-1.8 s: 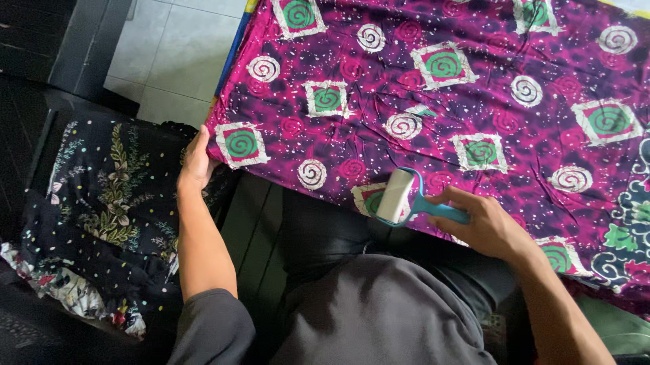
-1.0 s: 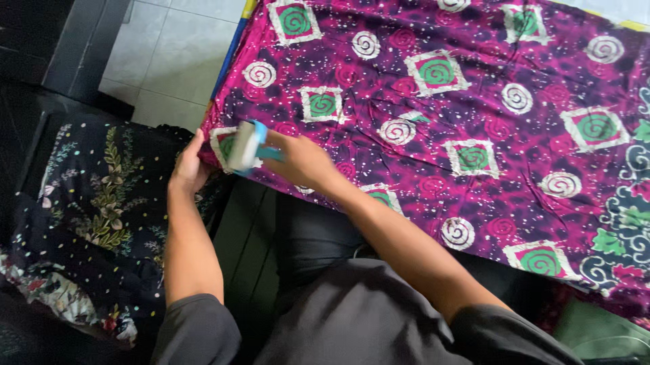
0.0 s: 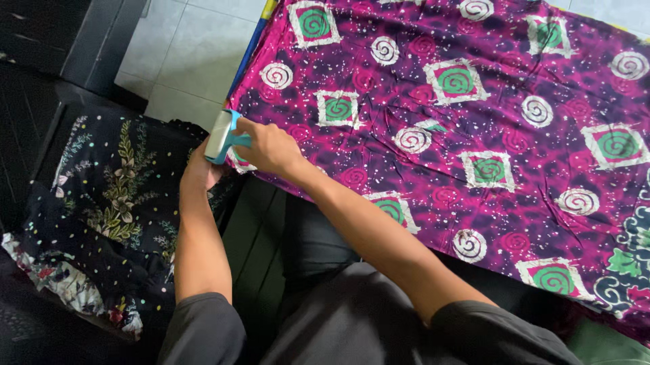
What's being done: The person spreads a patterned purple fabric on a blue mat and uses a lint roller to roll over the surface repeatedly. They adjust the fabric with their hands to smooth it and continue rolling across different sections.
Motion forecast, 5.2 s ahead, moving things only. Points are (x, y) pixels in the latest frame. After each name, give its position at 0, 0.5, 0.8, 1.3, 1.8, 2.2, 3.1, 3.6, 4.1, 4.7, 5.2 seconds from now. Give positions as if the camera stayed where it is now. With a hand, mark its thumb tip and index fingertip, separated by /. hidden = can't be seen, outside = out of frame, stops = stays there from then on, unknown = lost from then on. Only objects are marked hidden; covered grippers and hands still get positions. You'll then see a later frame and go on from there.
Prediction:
blue-handled lint roller: (229, 139) (389, 207) (372, 198) (230, 146) (396, 210) (287, 164) (384, 211) (235, 145) (306, 172) (318, 172) (254, 148)
right hand: (239, 150)/(239, 130) (409, 228)/(408, 211) (388, 218)/(386, 198) (243, 161)/(243, 138) (414, 232)/(411, 208) (301, 181)/(302, 158) (397, 231)/(395, 205) (249, 160)/(249, 137) (319, 190)/(321, 170) (334, 191)/(335, 165) (268, 162)/(268, 141)

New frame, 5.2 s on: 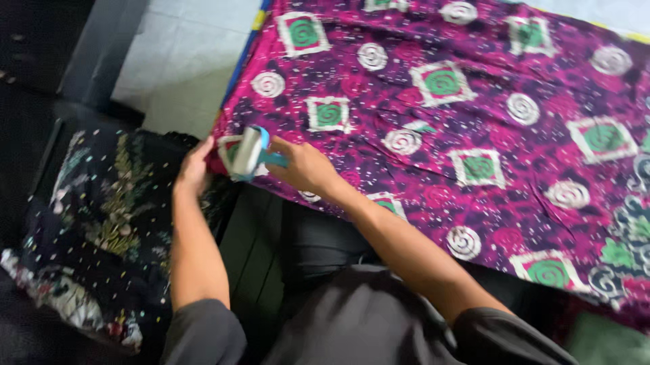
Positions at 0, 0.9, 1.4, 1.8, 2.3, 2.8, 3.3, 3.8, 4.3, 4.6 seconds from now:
blue-handled lint roller: (256, 155) (244, 153) (347, 203) (298, 185) (278, 174) (349, 199) (246, 156) (366, 200) (239, 164) (300, 182)
left hand: (211, 139)/(222, 132) (232, 125)/(234, 103) (230, 133)/(235, 102) (231, 122)/(230, 102) (230, 121)/(229, 101) (234, 120)/(232, 98) (234, 120)/(232, 100) (235, 120)/(238, 101) (230, 124)/(234, 107) (231, 124)/(236, 105)
right hand: (270, 169)/(270, 148) (259, 166)/(262, 147) (364, 222)/(365, 200) (314, 201)/(315, 179) (293, 188)/(294, 169) (360, 218)/(361, 196) (260, 167)/(263, 147) (381, 219)/(380, 194) (258, 178)/(260, 158) (320, 199)/(320, 177)

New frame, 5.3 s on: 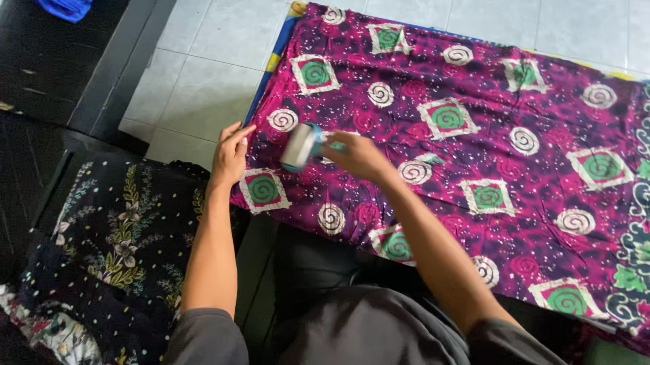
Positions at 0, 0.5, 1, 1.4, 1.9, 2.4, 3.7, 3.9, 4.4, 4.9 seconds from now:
blue-handled lint roller: (309, 148) (347, 158) (329, 155) (275, 145) (410, 176) (263, 138) (301, 152) (370, 168) (320, 154) (328, 159)
right hand: (323, 152)/(325, 142) (367, 163)/(367, 151) (348, 159)/(348, 150) (292, 147)/(296, 139) (434, 183)/(431, 172) (281, 143)/(282, 134) (320, 156)/(320, 149) (392, 174)/(389, 166) (338, 160)/(339, 150) (348, 166)/(347, 155)

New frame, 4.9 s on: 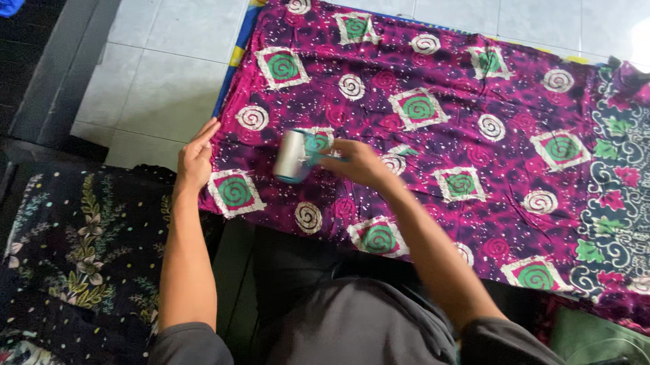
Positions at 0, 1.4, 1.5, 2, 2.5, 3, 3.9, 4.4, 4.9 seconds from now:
blue-handled lint roller: (303, 157) (365, 174) (352, 171) (240, 144) (372, 173) (237, 141) (252, 143) (335, 159) (308, 153)
right hand: (323, 164)/(322, 152) (382, 180)/(381, 171) (368, 177)/(367, 166) (256, 151)/(260, 138) (390, 179)/(389, 169) (254, 148)/(257, 136) (268, 149)/(273, 135) (353, 165)/(351, 154) (326, 159)/(328, 146)

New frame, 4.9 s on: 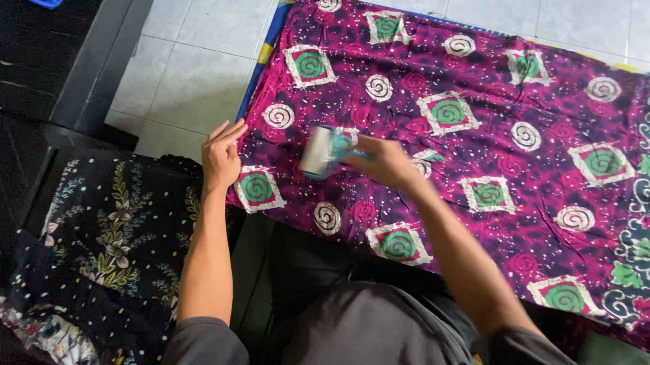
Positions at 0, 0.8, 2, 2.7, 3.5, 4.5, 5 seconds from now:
blue-handled lint roller: (329, 153) (389, 171) (368, 162) (356, 154) (387, 119) (371, 100) (340, 99)
left hand: (232, 140)/(246, 124) (232, 140)/(244, 121) (230, 139)/(242, 121) (227, 135)/(239, 116) (274, 108)/(268, 78) (261, 112)/(265, 83) (261, 112)/(262, 83)
right hand: (347, 161)/(349, 148) (406, 179)/(405, 168) (385, 172)/(386, 157) (375, 162)/(375, 150) (397, 113)/(392, 113) (380, 93)/(379, 91) (351, 95)/(348, 90)

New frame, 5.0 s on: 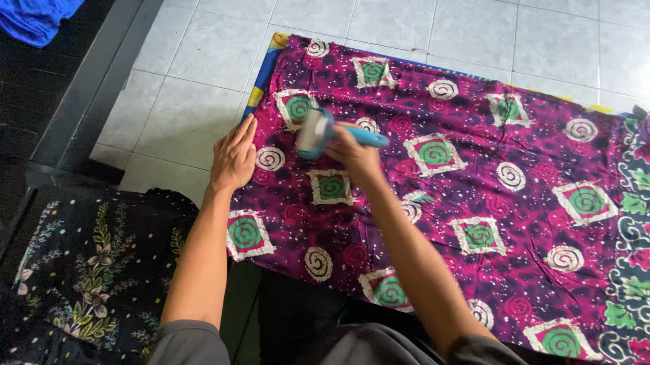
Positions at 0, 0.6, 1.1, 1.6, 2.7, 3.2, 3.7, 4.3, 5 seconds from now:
blue-handled lint roller: (331, 134) (333, 131) (363, 137) (365, 136) (350, 135) (337, 133) (386, 143) (334, 127) (297, 117)
right hand: (342, 131)/(339, 125) (340, 127)/(339, 121) (373, 133)/(371, 127) (376, 131)/(373, 125) (362, 131)/(359, 125) (345, 128)/(342, 122) (396, 138)/(391, 131) (340, 121)/(337, 115) (305, 112)/(303, 107)

